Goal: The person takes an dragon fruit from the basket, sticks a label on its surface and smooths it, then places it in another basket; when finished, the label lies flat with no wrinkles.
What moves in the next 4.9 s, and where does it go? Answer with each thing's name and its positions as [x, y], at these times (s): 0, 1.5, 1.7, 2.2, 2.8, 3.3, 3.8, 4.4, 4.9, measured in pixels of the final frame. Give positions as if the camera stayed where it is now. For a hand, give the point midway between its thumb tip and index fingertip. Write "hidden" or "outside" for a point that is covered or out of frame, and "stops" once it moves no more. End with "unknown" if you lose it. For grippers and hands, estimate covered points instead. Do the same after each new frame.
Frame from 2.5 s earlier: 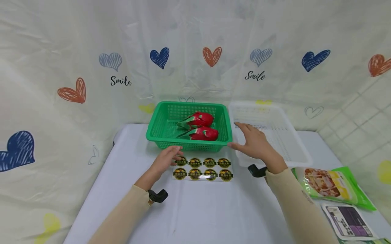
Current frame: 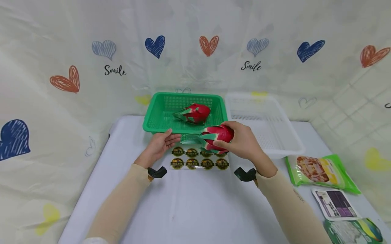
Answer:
red dragon fruit with green tips: [216, 139] [214, 195] stops
left hand: [180, 131] [180, 130] [180, 135] [185, 148] [184, 149] [183, 149] [182, 148] [183, 149] [182, 154]
right hand: [222, 135] [220, 192] [223, 189] [231, 179] [233, 173] [231, 170] [217, 155] [216, 150] [205, 147]

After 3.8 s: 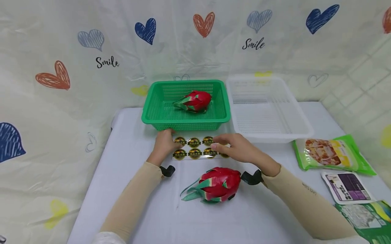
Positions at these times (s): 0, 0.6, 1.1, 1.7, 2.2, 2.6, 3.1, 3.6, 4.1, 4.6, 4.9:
white sheet of gold labels: [202, 148] [203, 147] [203, 147] [205, 146] [208, 146] [209, 146] [204, 144] stops
round gold and black label: [180, 142] [180, 142] [180, 142] [182, 139] [185, 138] [188, 139] [196, 139] [215, 155] [224, 161] [227, 170] [227, 173]
left hand: [183, 139] [185, 140] [183, 145] [185, 142] [189, 142] [190, 144] [184, 140] [210, 152] [222, 163] [224, 172] [223, 174]
right hand: [218, 146] [217, 141] [206, 137] [202, 137] [194, 136] [196, 136] [205, 137] [224, 152] [234, 162] [241, 175] [242, 178]

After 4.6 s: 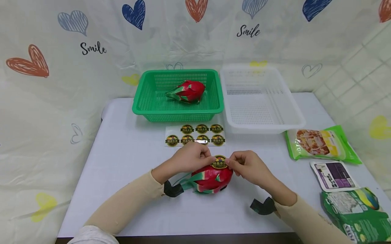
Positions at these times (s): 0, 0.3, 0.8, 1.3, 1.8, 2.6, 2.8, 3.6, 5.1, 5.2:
round gold and black label: [220, 162] [220, 165] [221, 169] [221, 167] [221, 168] [221, 169] [221, 172] [220, 171] [215, 172] [214, 171]
left hand: [217, 164] [216, 166] [216, 165] [218, 171] [218, 173] [218, 167] [220, 168] [219, 168] [227, 99] [228, 100]
right hand: [233, 167] [234, 170] [235, 168] [236, 174] [236, 176] [237, 172] [236, 173] [238, 169] [210, 178] [210, 176]

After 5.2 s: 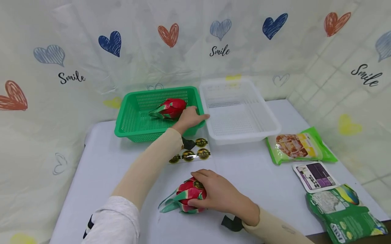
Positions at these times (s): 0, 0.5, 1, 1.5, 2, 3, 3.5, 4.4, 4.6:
red dragon fruit with green tips: [193, 195] [197, 195] [222, 161] [243, 126] [244, 111] [239, 113] stops
round gold and black label: [199, 184] [205, 184] [235, 151] [256, 116] [255, 101] hidden hidden hidden hidden
left hand: [208, 112] [208, 112] [208, 112] [207, 112] [207, 112] [207, 112] [207, 113] [204, 110] [197, 124]
right hand: [195, 190] [199, 188] [227, 155] [249, 119] [249, 104] [244, 107] [244, 106] [246, 100] [240, 99]

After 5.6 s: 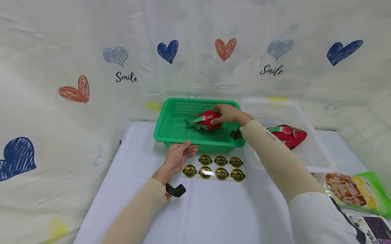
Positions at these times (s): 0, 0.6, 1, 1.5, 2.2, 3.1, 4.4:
red dragon fruit with green tips: [209, 121] [208, 121] [209, 121] [216, 118] [232, 131] [231, 203] [229, 209]
right hand: [217, 115] [209, 115] [210, 115] [217, 112] [235, 125] [234, 199] [232, 208]

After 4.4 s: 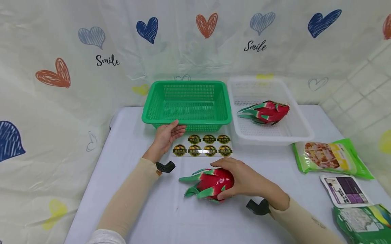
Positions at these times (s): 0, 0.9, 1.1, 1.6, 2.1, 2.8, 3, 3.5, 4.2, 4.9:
white sheet of gold labels: [202, 145] [203, 145] [205, 146] [209, 148] [211, 149] [205, 147] stops
round gold and black label: [194, 139] [194, 139] [194, 139] [202, 142] [204, 143] [216, 153] [222, 159] [228, 171] [229, 171] [226, 174]
left hand: [185, 123] [193, 138] [193, 140] [199, 143] [201, 144] [195, 138] [207, 142] [226, 174] [230, 174] [229, 183]
right hand: [218, 182] [229, 153] [225, 147] [211, 138] [211, 140] [225, 149] [229, 154] [236, 165] [242, 176] [244, 183]

